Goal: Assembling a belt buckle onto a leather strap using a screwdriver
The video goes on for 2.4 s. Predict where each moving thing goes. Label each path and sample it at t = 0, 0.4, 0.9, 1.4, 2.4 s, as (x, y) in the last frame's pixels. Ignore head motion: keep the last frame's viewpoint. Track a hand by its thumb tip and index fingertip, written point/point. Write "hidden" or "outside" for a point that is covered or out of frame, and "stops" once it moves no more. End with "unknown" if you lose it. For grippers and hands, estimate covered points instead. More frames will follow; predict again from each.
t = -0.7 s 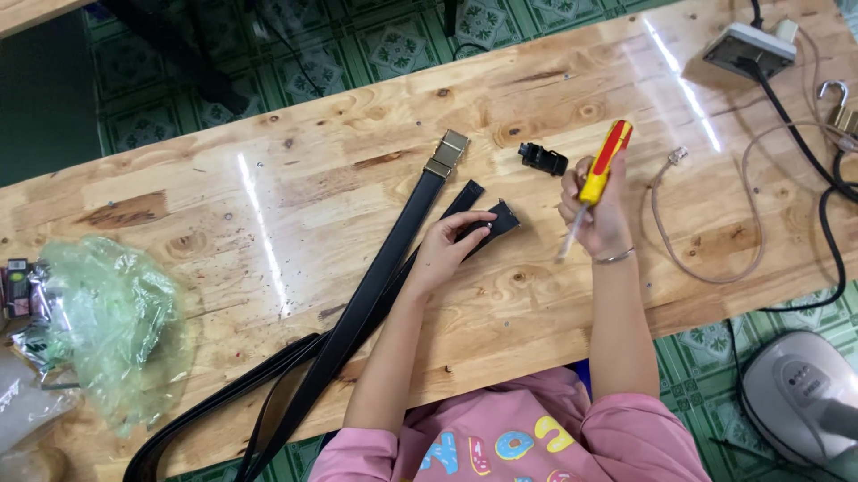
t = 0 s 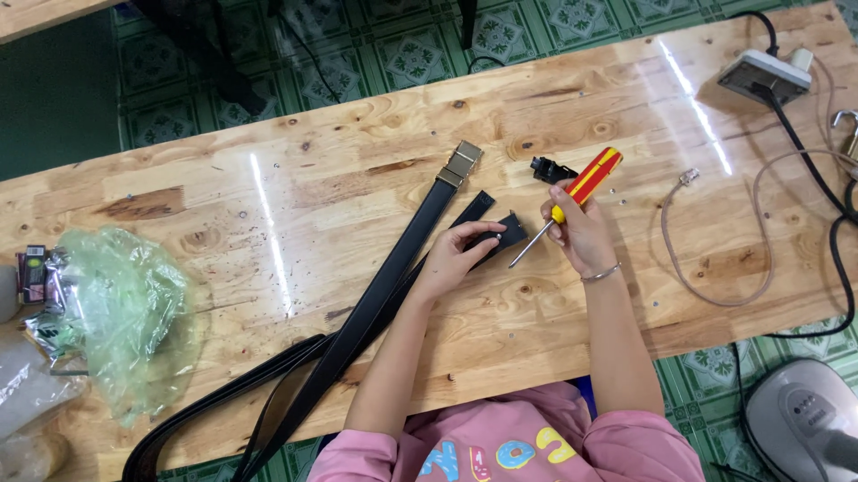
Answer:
red and yellow screwdriver: (570, 202) (560, 204) (565, 210) (571, 209) (562, 224)
right hand: (554, 188)/(558, 187) (545, 193)/(549, 188) (545, 196)/(555, 223) (550, 214)/(543, 180) (551, 218)/(542, 228)

